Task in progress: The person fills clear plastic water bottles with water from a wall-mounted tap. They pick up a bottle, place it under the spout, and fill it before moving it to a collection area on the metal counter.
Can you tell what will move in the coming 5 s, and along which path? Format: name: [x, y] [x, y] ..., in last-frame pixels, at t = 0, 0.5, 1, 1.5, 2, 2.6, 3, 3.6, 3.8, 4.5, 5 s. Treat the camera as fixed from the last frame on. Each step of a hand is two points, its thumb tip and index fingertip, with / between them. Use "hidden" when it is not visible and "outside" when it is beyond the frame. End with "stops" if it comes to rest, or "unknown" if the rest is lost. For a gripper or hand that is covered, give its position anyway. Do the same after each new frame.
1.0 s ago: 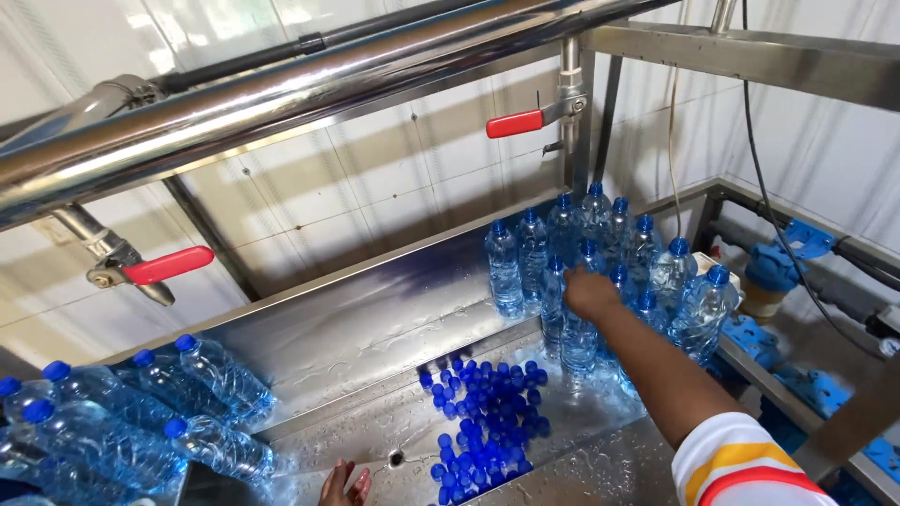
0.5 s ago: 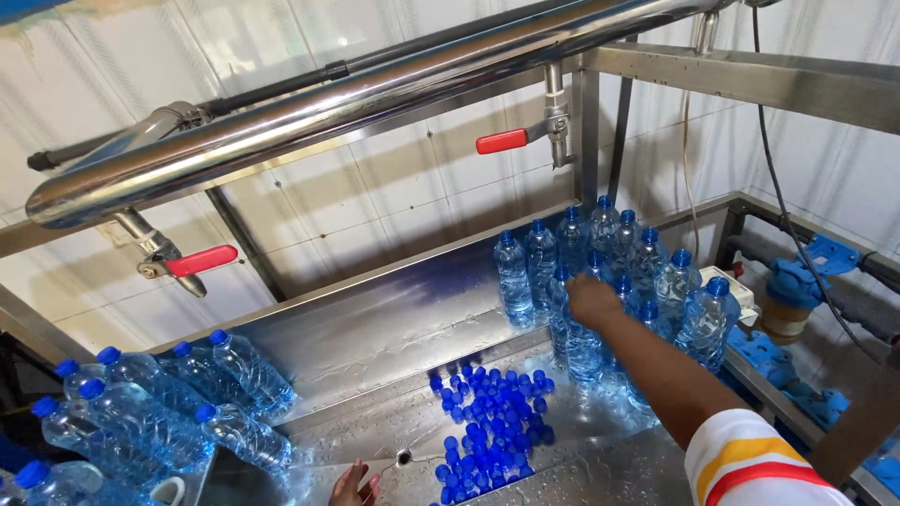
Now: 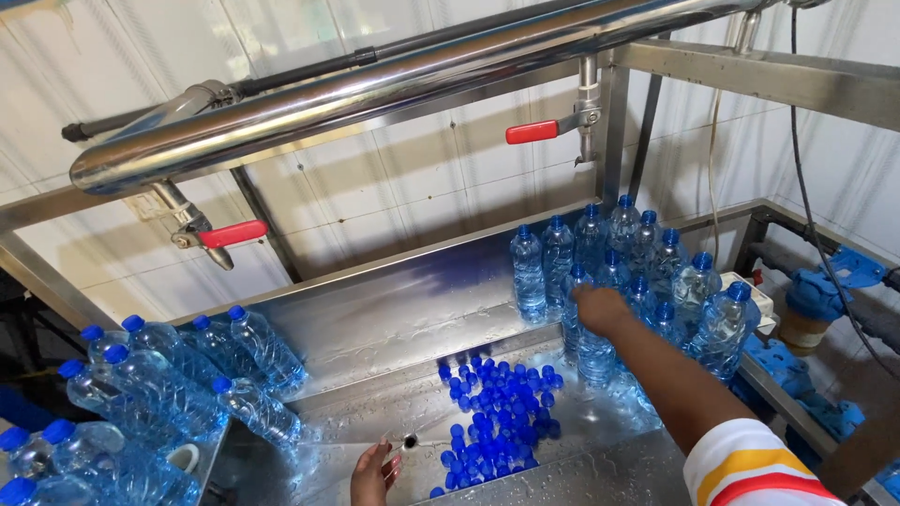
clear water bottle with blue cap: [596, 349] [449, 431] [321, 490] [286, 500] [257, 499] [207, 451] [233, 436] [257, 448] stops
clear water bottle with blue cap: [661, 342] [661, 342] [661, 342] [661, 342] [661, 342] [661, 342] [661, 342] [661, 342] [663, 352] [485, 420] [416, 473]
left hand: [384, 436]/[384, 441] [387, 439]/[427, 445] [279, 504]/[293, 490] outside outside [299, 439]/[258, 456] [290, 431]/[281, 440] [455, 499]/[454, 493] [466, 463]/[445, 471] [519, 455]/[470, 392] [439, 465]/[386, 442]
right hand: [590, 306]/[572, 293] [497, 379]/[485, 366] [406, 426]/[413, 407] [372, 406]/[386, 416] [341, 391]/[364, 410] [212, 444]/[232, 417] [441, 445]/[448, 425] [591, 356]/[599, 348] [649, 301]/[661, 295] [470, 385]/[479, 387] [347, 429]/[337, 433]

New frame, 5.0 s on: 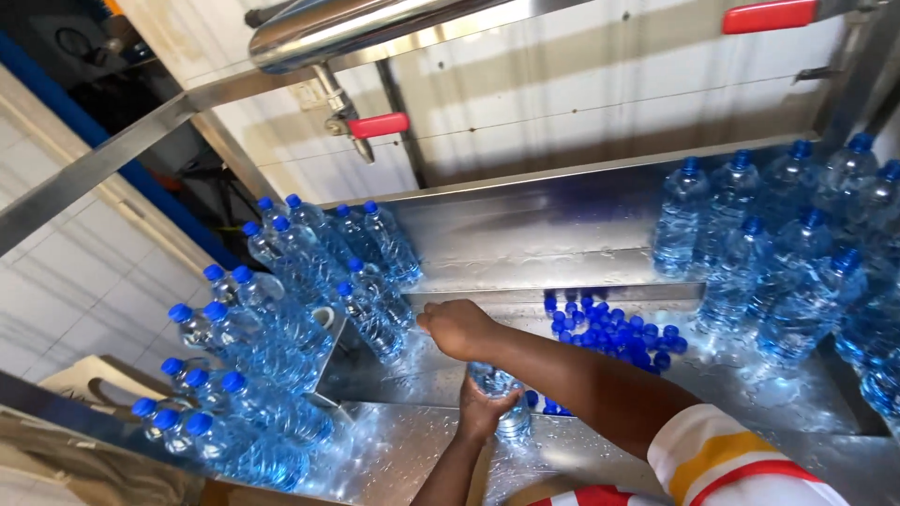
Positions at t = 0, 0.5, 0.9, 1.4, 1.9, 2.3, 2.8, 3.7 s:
clear water bottle with blue cap: [499, 389] [499, 392] [498, 391] [507, 397] [503, 393] [506, 399] [475, 404] [408, 368]
left hand: [522, 388]/[476, 353] [523, 390]/[485, 358] [522, 390]/[485, 353] [532, 396]/[481, 357] [529, 395]/[502, 359] [533, 397]/[494, 361] [437, 393]/[471, 388] [365, 381]/[381, 372]
right hand: [444, 333]/[435, 334] [462, 350]/[443, 357] [456, 343]/[435, 350] [481, 358]/[478, 347] [486, 356]/[480, 355] [480, 368]/[489, 365] [483, 359]/[472, 359] [452, 305]/[464, 322]

